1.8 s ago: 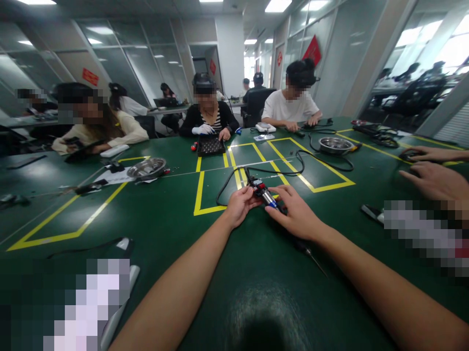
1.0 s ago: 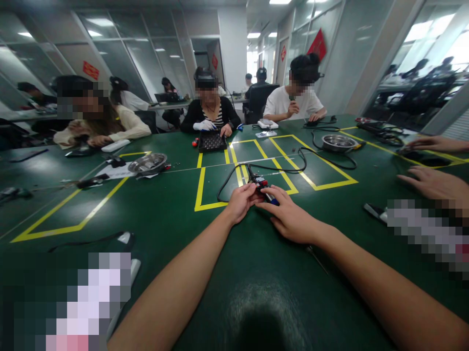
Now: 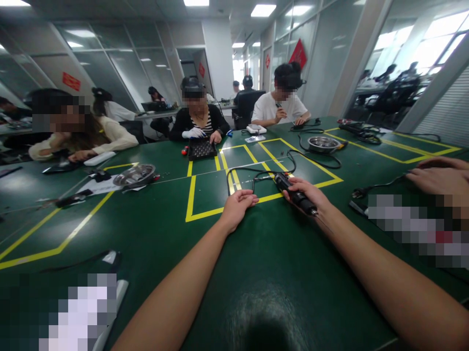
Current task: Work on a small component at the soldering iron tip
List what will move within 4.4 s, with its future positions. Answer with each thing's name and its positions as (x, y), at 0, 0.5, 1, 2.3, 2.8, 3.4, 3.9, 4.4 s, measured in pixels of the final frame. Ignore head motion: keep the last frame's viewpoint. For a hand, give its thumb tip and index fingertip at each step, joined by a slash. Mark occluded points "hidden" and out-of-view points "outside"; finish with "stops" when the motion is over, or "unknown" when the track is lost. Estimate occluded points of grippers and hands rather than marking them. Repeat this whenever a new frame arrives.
black corded electric screwdriver: (296, 196) (271, 202) (268, 212) (271, 215) stops
left hand: (255, 197)/(254, 194) (257, 196)/(256, 191) (253, 191)/(251, 191) (246, 189)/(244, 193) stops
right hand: (289, 190)/(291, 181) (272, 215)/(262, 219) (261, 218)/(255, 202) (261, 219)/(261, 188) stops

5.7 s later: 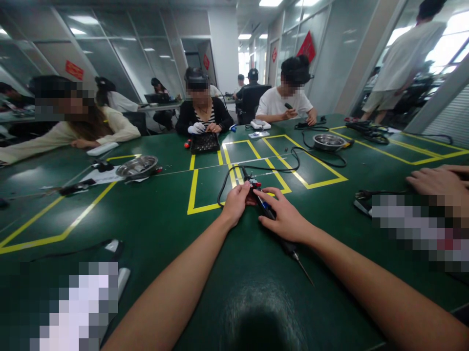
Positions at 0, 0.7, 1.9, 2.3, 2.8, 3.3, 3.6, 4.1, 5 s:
black corded electric screwdriver: (270, 212) (306, 195) (286, 204) (275, 212) (270, 217) (271, 212) stops
small yellow-handled tool: hidden hidden (248, 198) (246, 192) (244, 190) (242, 188) stops
left hand: (250, 182)/(254, 190) (254, 191)/(252, 188) (252, 197)/(252, 194) (254, 190)/(252, 182) (255, 188)/(254, 184) (253, 190)/(252, 185) (251, 187)/(245, 181) (250, 187)/(247, 183) (248, 186)/(246, 188)
right hand: (263, 219)/(253, 191) (298, 184)/(297, 172) (277, 200)/(272, 177) (267, 210)/(259, 191) (260, 205)/(263, 186) (260, 203)/(259, 201) (262, 201)/(263, 203) stops

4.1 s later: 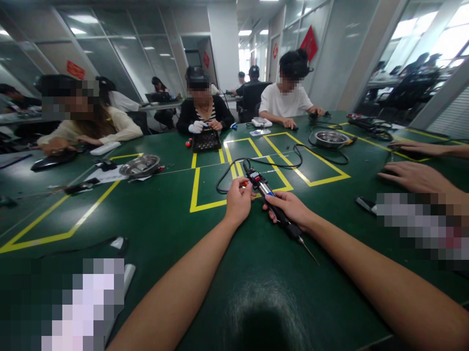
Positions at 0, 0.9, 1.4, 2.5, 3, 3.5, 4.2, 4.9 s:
black corded electric screwdriver: (276, 209) (276, 211) (276, 211) (276, 210) (278, 210) (268, 205) (307, 190) (303, 191)
left hand: (252, 185)/(249, 181) (249, 184)/(248, 187) (247, 184)/(249, 187) (249, 182)/(250, 188) (251, 182)/(252, 188) (251, 181)/(251, 182) (258, 194)/(254, 184) (260, 195)/(255, 185)
right hand: (265, 199)/(265, 201) (264, 200)/(265, 203) (265, 199)/(265, 202) (266, 198)/(267, 204) (266, 199)/(265, 203) (260, 208)/(251, 186) (300, 178)/(300, 171) (297, 180)/(297, 170)

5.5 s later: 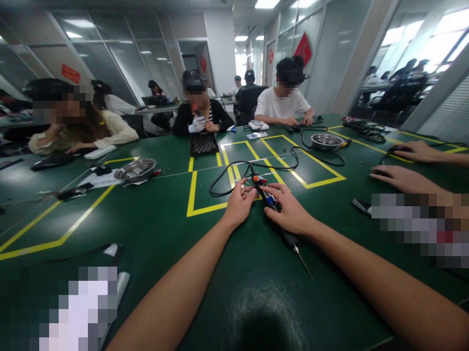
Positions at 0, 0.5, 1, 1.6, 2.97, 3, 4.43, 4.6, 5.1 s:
black corded electric screwdriver: (276, 210) (269, 218) (271, 219) (271, 221) (276, 217) (276, 217) (275, 217) (270, 211) (281, 208)
right hand: (268, 209)/(260, 188) (262, 209)/(265, 189) (265, 195)/(263, 199) (262, 198)/(263, 199) (264, 200)/(262, 197) (264, 200)/(262, 197) (263, 200)/(262, 193) (259, 214)/(261, 187) (270, 203)/(265, 182)

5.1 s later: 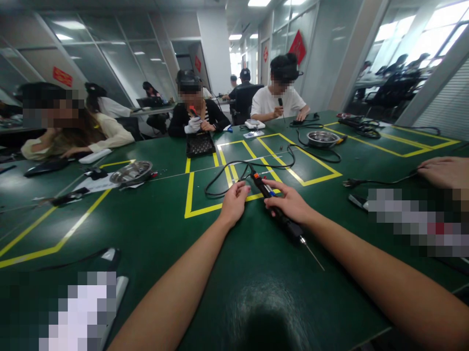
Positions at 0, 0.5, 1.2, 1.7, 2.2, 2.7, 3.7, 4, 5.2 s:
black corded electric screwdriver: (278, 207) (275, 210) (270, 214) (268, 217) (273, 214) stops

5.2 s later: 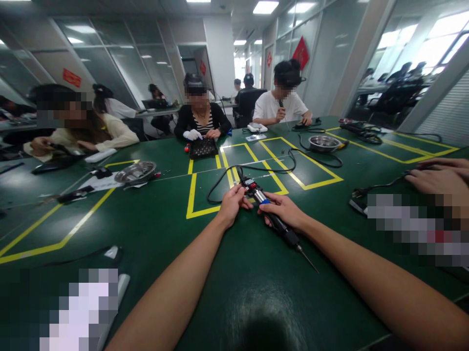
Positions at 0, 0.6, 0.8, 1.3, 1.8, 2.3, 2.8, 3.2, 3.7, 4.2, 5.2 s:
black corded electric screwdriver: (272, 216) (268, 212) (270, 210) (297, 195) (271, 209) (266, 220) (273, 216) (272, 217) (273, 214) (273, 216) (289, 198)
right hand: (261, 207)/(255, 195) (260, 217)/(251, 193) (262, 214)/(254, 191) (287, 184)/(287, 176) (264, 210)/(256, 189) (255, 211)/(257, 194) (259, 209)/(258, 195) (259, 208)/(262, 192) (259, 208)/(262, 189) (260, 210)/(258, 190) (281, 189)/(281, 176)

